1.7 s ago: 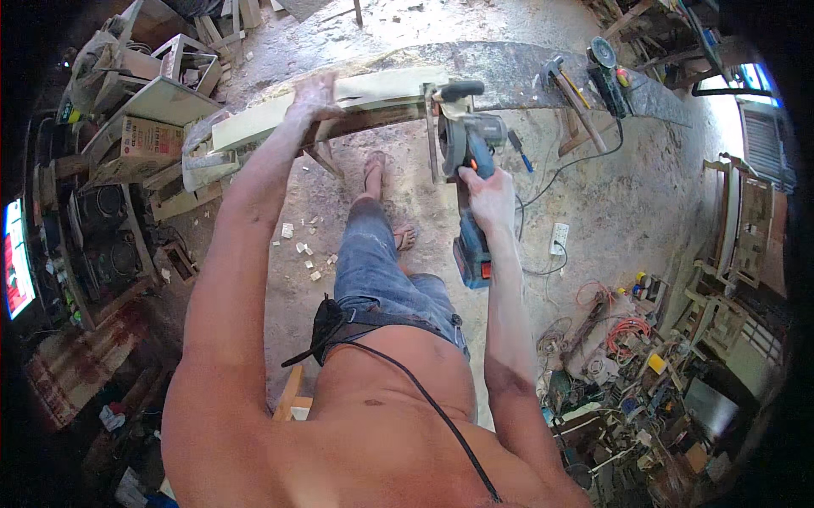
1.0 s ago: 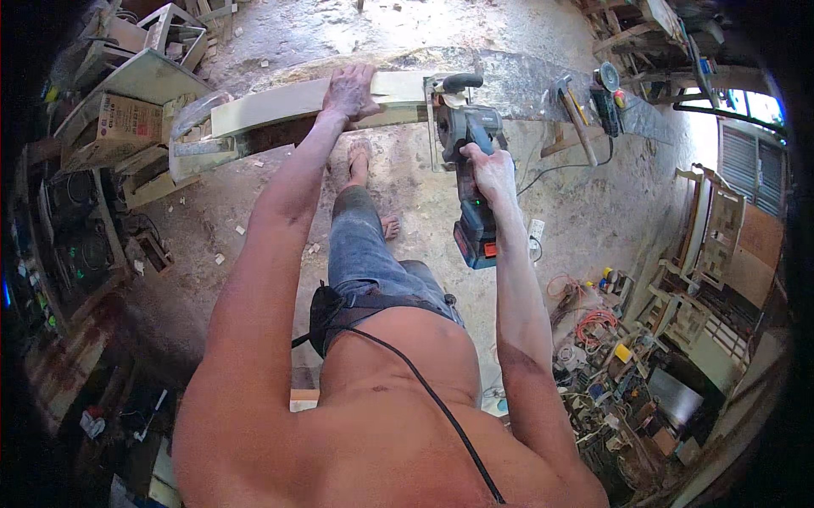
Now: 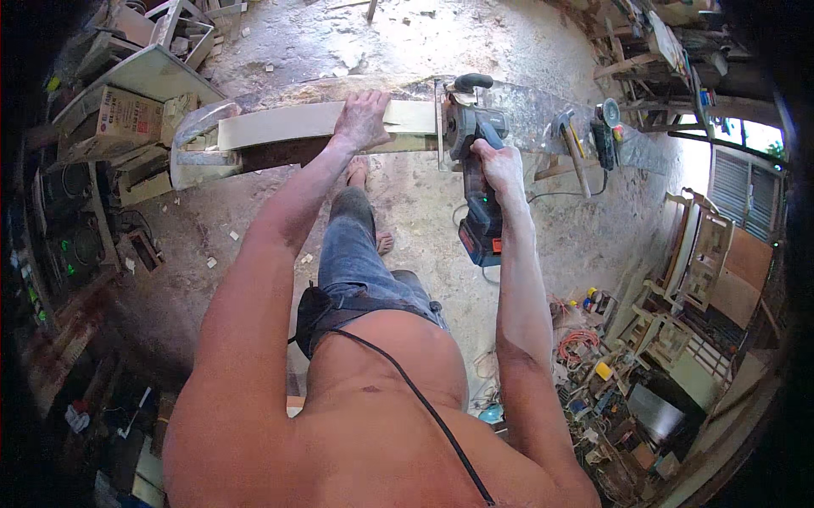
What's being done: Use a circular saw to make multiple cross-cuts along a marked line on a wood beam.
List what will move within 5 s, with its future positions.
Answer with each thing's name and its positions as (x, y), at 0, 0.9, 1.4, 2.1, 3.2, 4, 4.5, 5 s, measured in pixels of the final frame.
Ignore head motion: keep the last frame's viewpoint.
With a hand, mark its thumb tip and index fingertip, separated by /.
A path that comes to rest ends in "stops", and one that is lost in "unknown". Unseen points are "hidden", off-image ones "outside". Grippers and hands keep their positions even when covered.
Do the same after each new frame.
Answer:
pale curved wood beam: (338, 118) (348, 102) (349, 114) (345, 118) (345, 119) (350, 110) (339, 117) (338, 126)
blue cordless circular saw: (477, 152) (529, 191) (494, 186) (487, 178) (493, 131) (490, 278) (470, 188) (468, 176)
left hand: (390, 135)/(383, 100) (389, 117)/(380, 84) (386, 131)/(378, 91) (387, 134)/(383, 98) (389, 138)/(383, 101) (373, 126)/(374, 91) (389, 132)/(380, 98) (392, 136)/(386, 105)
right hand: (475, 146)/(482, 164) (530, 185)/(530, 207) (495, 182)/(498, 205) (486, 175)/(490, 199) (489, 118)/(502, 140) (486, 286)/(481, 295) (466, 190)/(472, 206) (466, 178)/(471, 200)

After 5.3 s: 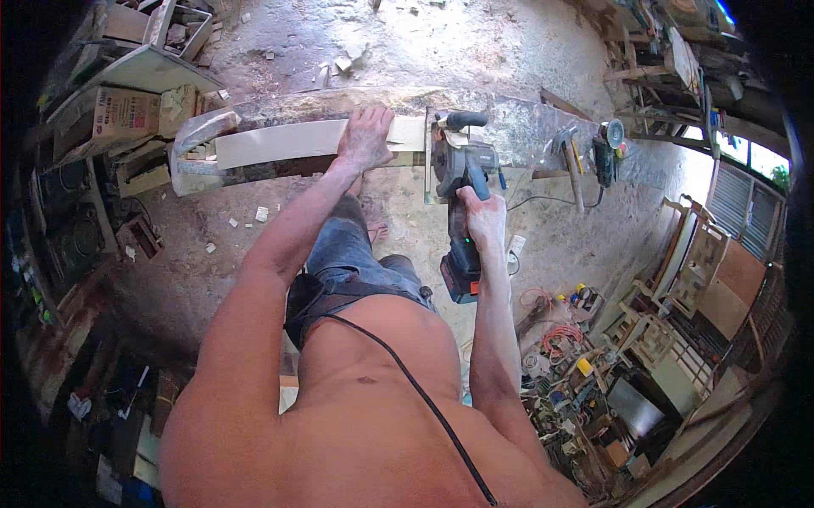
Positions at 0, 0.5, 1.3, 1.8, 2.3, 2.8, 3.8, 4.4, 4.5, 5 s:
pale curved wood beam: (337, 136) (337, 139) (358, 117) (378, 111) (400, 104) (387, 103) (412, 122) (397, 56) (361, 25) (358, 121)
blue cordless circular saw: (464, 187) (469, 164) (526, 272) (495, 285) (474, 293) (482, 310) (384, 325) (374, 332) (386, 324) (444, 314)
left hand: (392, 149)/(388, 118) (388, 149)/(388, 122) (388, 122)/(390, 104) (413, 130)/(405, 100) (294, 144)/(295, 112) (297, 129)/(306, 106) (366, 148)/(368, 98) (406, 81)/(383, 53) (378, 34)/(355, 15) (342, 102)/(349, 112)
right hand: (461, 191)/(467, 211) (466, 164)/(474, 182) (521, 279)/(521, 288) (445, 322)/(442, 327) (461, 309)/(460, 316) (482, 308)/(482, 317) (376, 329)/(375, 335) (365, 327)/(363, 331) (374, 324)/(372, 328) (441, 310)/(442, 316)

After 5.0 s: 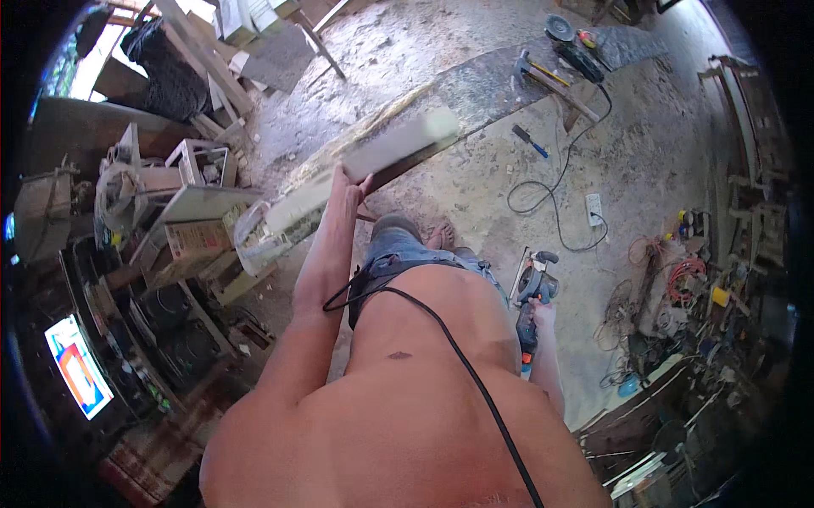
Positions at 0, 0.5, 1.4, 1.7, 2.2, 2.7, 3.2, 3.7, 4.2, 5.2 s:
pale curved wood beam: (359, 165) (359, 157) (331, 170) (357, 164) (346, 163) (341, 167) (341, 171) stops
blue cordless circular saw: (533, 300) (531, 312) (486, 238) (473, 223) (466, 179) (457, 172) (448, 159) (440, 136) (426, 122) (439, 164)
left hand: (336, 158)/(351, 163) (355, 180)/(345, 158) (330, 181)/(323, 159) (351, 167)/(347, 148) (367, 170)/(351, 147) stops
right hand: (528, 298)/(531, 303) (525, 315)/(524, 320) (487, 247)/(495, 249) (471, 228)/(478, 224) (458, 181)/(477, 185) (446, 171)/(470, 185) (439, 153)/(459, 170) (432, 133)/(448, 144) (420, 119)/(440, 129) (430, 163)/(455, 179)

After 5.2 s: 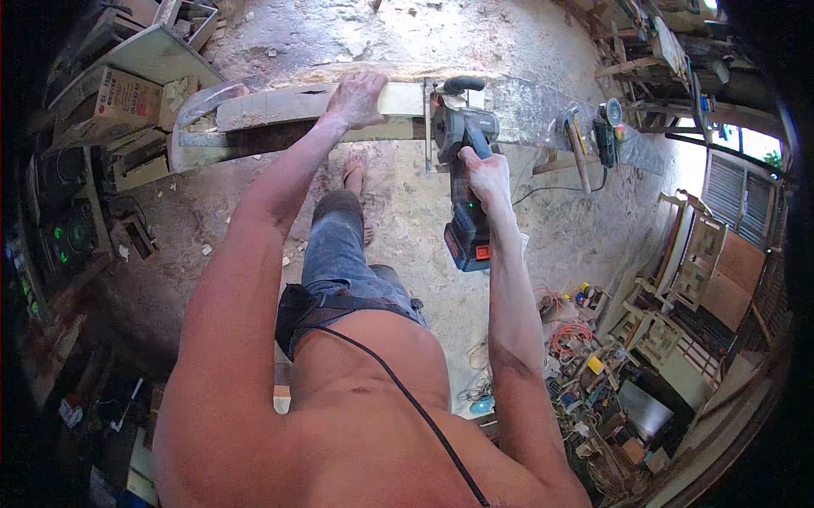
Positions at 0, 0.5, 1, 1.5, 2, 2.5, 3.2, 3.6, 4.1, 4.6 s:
blue cordless circular saw: (467, 155) (467, 132) (469, 108) (469, 165) (457, 167) (457, 143) (459, 103) (517, 194) (494, 262) (469, 212)
left hand: (384, 116)/(381, 85) (384, 120)/(384, 84) (384, 118)/(383, 84) (350, 120)/(346, 82) (354, 118)/(346, 84) (355, 119)/(350, 85) (353, 117)/(348, 80) (345, 111)/(344, 80) (352, 96)/(356, 98) (344, 124)/(350, 82)
right hand: (463, 150)/(470, 176) (464, 128)/(471, 148) (468, 98)/(474, 119) (468, 161)/(475, 188) (452, 161)/(461, 187) (454, 141)/(461, 161) (456, 94)/(465, 115) (518, 206)/(515, 225) (496, 264)/(494, 278) (471, 212)/(471, 239)

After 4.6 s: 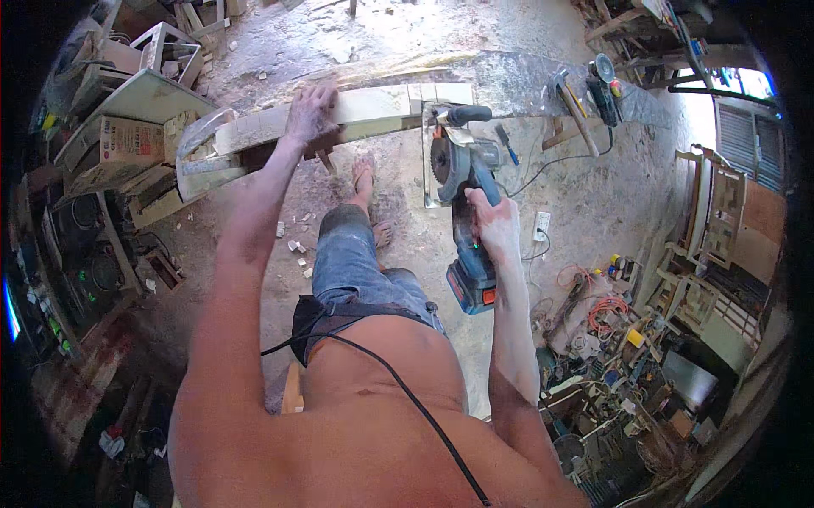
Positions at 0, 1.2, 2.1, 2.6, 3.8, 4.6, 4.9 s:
blue cordless circular saw: (468, 190) (465, 137) (474, 99) (484, 283) (451, 201) (441, 165) (438, 152)
left hand: (336, 128)/(333, 88) (345, 131)/(337, 95) (340, 134)/(336, 99) (334, 109)/(339, 92) (337, 126)/(334, 94) (350, 128)/(343, 93) (350, 126)/(342, 94)
right hand: (469, 191)/(476, 218) (458, 131)/(466, 155) (476, 97)/(483, 122) (477, 292)/(479, 296) (446, 211)/(454, 221) (437, 167)/(446, 192) (434, 155)/(439, 180)

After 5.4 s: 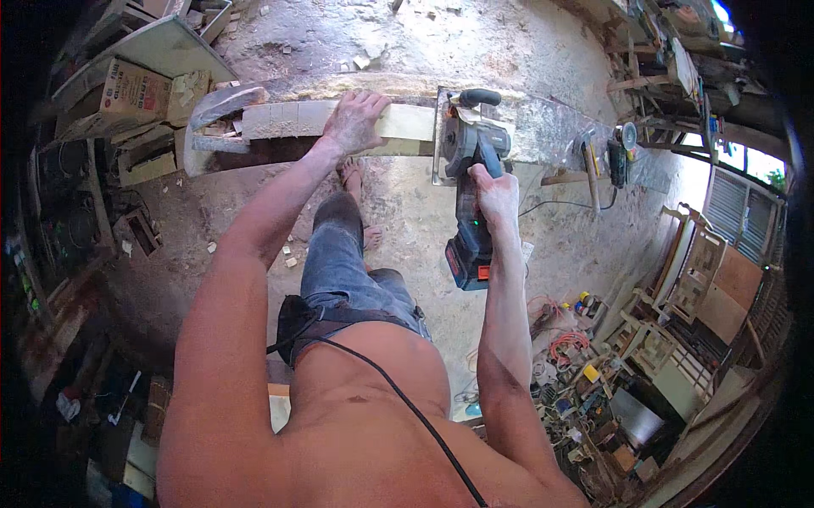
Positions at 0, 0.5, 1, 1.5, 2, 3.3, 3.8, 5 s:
pale curved wood beam: (379, 121) (380, 120) (379, 106) (384, 107) (381, 116) (381, 123) (390, 106) (378, 91)
blue cordless circular saw: (476, 168) (480, 149) (525, 175) (496, 235) (475, 206) (468, 145) (563, 150) hidden
left hand: (381, 136)/(387, 103) (383, 139)/(386, 102) (382, 127)/(383, 85) (384, 131)/(376, 92) (385, 135)/(384, 99) (379, 140)/(386, 107) (388, 121)/(396, 88) (374, 98)/(366, 77)
right hand: (474, 170)/(477, 191) (481, 145)/(484, 168) (530, 183)/(522, 203) (494, 240)/(489, 257) (476, 215)/(476, 232) (466, 141)/(472, 166) (564, 173)/(563, 189) (453, 320)/(453, 324)

